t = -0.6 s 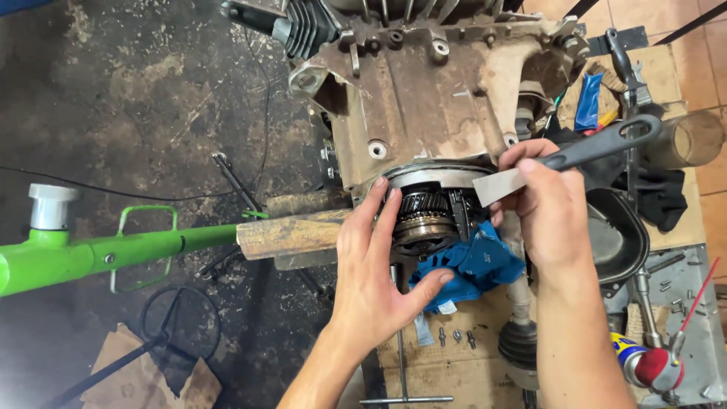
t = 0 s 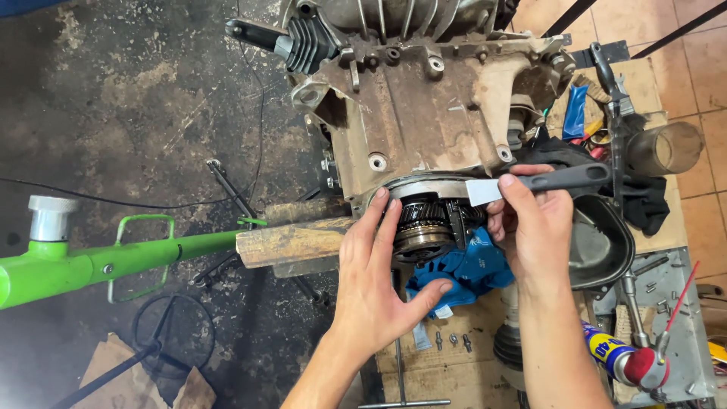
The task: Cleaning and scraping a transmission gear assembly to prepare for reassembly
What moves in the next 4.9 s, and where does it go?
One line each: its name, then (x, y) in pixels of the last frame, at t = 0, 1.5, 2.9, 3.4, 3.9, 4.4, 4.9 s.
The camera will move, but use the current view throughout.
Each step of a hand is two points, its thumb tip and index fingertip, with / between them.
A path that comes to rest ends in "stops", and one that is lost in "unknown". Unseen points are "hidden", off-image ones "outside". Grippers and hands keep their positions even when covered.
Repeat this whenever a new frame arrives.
metal scraper with dark gray handle: (540, 182) (536, 177) (540, 173) (541, 174) (540, 174) (526, 174) (525, 173)
right hand: (503, 176)/(510, 171) (494, 171)/(505, 171) (483, 172)/(494, 168) (483, 171)/(495, 168) (482, 173)/(494, 169) (473, 174)/(482, 169) (461, 174)/(470, 167)

